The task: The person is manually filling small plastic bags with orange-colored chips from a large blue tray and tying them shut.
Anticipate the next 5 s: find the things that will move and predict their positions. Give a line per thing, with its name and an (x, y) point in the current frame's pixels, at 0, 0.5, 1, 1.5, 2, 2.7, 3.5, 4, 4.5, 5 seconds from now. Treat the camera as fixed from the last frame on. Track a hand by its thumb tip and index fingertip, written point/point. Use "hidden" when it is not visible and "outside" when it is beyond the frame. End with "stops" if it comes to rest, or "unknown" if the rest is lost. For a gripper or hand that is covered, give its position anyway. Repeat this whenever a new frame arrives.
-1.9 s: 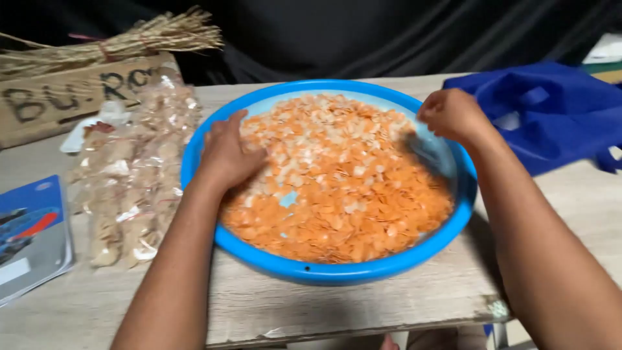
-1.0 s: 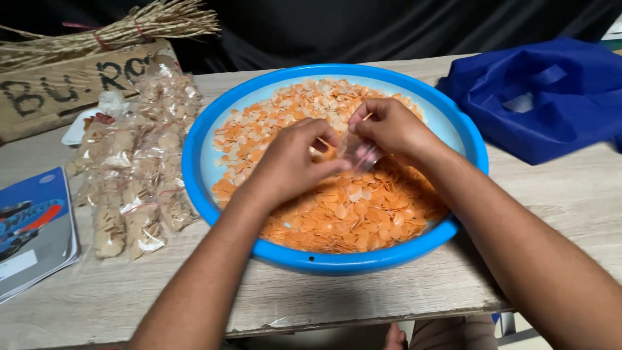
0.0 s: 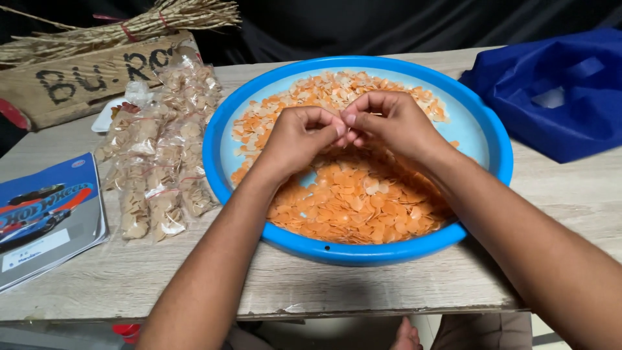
small clear plastic zip bag: (344, 134) (336, 126) (337, 127) (329, 123) (323, 122) (325, 125) (365, 123) (372, 135) stops
pale oval chip: hidden hidden hidden hidden hidden hidden hidden (415, 154) (394, 129) (388, 123)
left hand: (344, 130)/(348, 128) (363, 145)/(348, 94) (349, 151)/(349, 105) (346, 140)/(337, 100) (340, 136)/(330, 99) (345, 135)/(331, 104) (381, 144)/(373, 108) (384, 159)/(380, 122) (384, 162)/(383, 121) (389, 158)/(384, 133)
right hand: (346, 118)/(344, 116) (357, 125)/(351, 123) (352, 126)/(348, 124) (374, 202)/(377, 151) (381, 164)/(359, 144) (398, 109)/(406, 137) (423, 164)/(418, 151) (418, 153)/(422, 150) (402, 128)/(399, 134) (391, 123)/(392, 122)

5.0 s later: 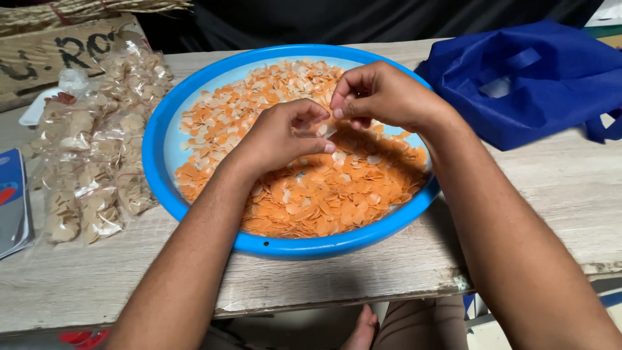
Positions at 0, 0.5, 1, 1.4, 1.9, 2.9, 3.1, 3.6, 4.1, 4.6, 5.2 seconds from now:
small clear plastic zip bag: (317, 128) (317, 126) (315, 127) (311, 125) (318, 124) (312, 123) (314, 124) (321, 127) (315, 128) (308, 120) (303, 114)
pale oval chip: hidden hidden hidden hidden hidden hidden hidden (347, 143) (340, 107) hidden hidden
left hand: (334, 149)/(330, 124) (334, 146)/(319, 128) (329, 145)/(321, 118) (325, 144)/(319, 113) (335, 144)/(320, 126) (327, 133)/(316, 107) (330, 138)/(321, 111) (336, 139)/(328, 113) (332, 145)/(326, 116) (324, 135)/(317, 110) (320, 124)/(313, 102)
right hand: (335, 114)/(336, 112) (334, 109)/(325, 103) (377, 146)/(383, 140) (371, 161)/(371, 158) (337, 114)/(330, 112) (360, 143)/(359, 143) (359, 143)/(356, 143) (350, 146)/(350, 145) (347, 108)/(341, 102) (344, 128)/(340, 126) (333, 116)/(326, 119)

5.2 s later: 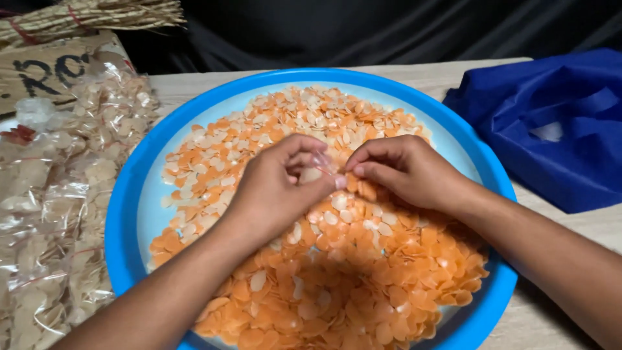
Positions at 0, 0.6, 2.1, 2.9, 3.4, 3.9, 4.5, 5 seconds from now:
small clear plastic zip bag: (317, 170) (317, 181) (319, 183) (329, 192) (326, 185) (320, 182) (320, 184) (325, 185)
left hand: (340, 187)/(330, 153) (337, 194)/(327, 162) (341, 197)/(327, 162) (346, 214)/(338, 176) (346, 204)/(338, 170) (345, 197)/(330, 164) (345, 201)/(332, 165) (345, 204)/(334, 168)
right hand: (354, 169)/(345, 171) (348, 214)/(345, 217) (346, 201)/(350, 203) (358, 170)/(359, 163) (361, 164)/(350, 151) (357, 203)/(358, 199) (371, 229)/(378, 230) (367, 237)/(380, 233)

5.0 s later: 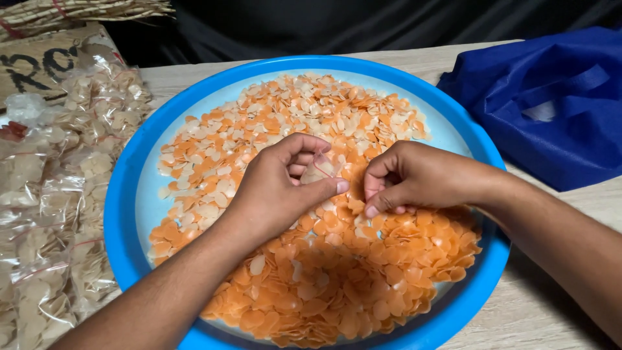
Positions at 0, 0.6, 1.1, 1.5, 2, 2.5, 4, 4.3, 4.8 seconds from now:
small clear plastic zip bag: (320, 169) (325, 173) (336, 181) (299, 143) (316, 159) (326, 173) (313, 161) stops
pale oval chip: (367, 216) (354, 172) (354, 160) hidden hidden hidden hidden hidden hidden
left hand: (341, 187)/(329, 152) (345, 198)/(332, 158) (357, 209)/(350, 173) (323, 153)/(307, 133) (340, 174)/(325, 144) (350, 197)/(344, 162) (341, 182)/(319, 147) (343, 182)/(321, 150) (346, 186)/(324, 152)
right hand: (363, 219)/(376, 215) (363, 174)/(369, 176) (358, 159)/(336, 147) (329, 206)/(316, 198) (338, 173)/(343, 179) (370, 164)/(338, 167) (376, 207)/(379, 215) (380, 234)/(377, 233) (372, 232)/(360, 235)

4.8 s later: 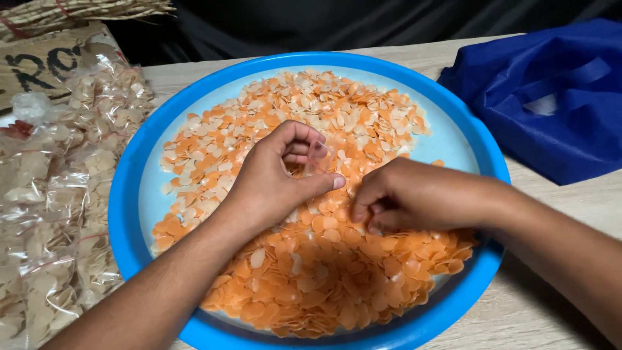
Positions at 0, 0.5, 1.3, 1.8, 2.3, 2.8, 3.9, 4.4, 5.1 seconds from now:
small clear plastic zip bag: (315, 160) (315, 162) (318, 163) (320, 164) (327, 171) (334, 179) (328, 174) (335, 176) (329, 174)
pale oval chip: hidden hidden hidden hidden hidden hidden (373, 181) (358, 148) hidden
left hand: (344, 182)/(322, 148) (345, 183)/(325, 148) (347, 187)/(326, 152) (341, 190)/(326, 149) (347, 201)/(333, 153) (357, 216)/(347, 166) (346, 204)/(337, 160) (354, 210)/(344, 164) (353, 204)/(337, 163)
right hand: (371, 227)/(359, 231) (364, 207)/(366, 219) (360, 200)/(361, 201) (355, 188)/(354, 199) (360, 163)/(358, 158) (342, 162)/(340, 148) (377, 187)/(374, 196) (365, 152)/(358, 148) (381, 195)/(378, 189)

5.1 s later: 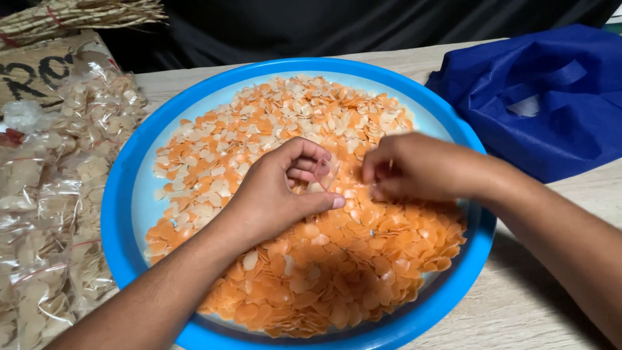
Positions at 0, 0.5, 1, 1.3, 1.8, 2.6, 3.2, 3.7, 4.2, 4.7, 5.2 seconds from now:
small clear plastic zip bag: (322, 176) (321, 175) (321, 174) (320, 175) (322, 177) (323, 176) (327, 179) (325, 180) (305, 156) stops
left hand: (346, 204)/(329, 165) (343, 201)/(329, 165) (344, 198)/(327, 162) (343, 199)/(327, 164) (345, 205)/(331, 166) (345, 204)/(330, 169) (347, 207)/(336, 173) (346, 206)/(332, 172) (330, 171)/(310, 146) (329, 172)/(308, 145) (332, 175)/(313, 148)
right hand: (374, 196)/(371, 190) (362, 203)/(380, 211) (369, 201)/(342, 215) (360, 215)/(352, 224) (355, 163)/(356, 167) (370, 169)/(362, 177) (350, 154)/(352, 154) (408, 214)/(422, 190) (353, 205)/(353, 210) (373, 146)/(373, 153) (384, 197)/(397, 192)

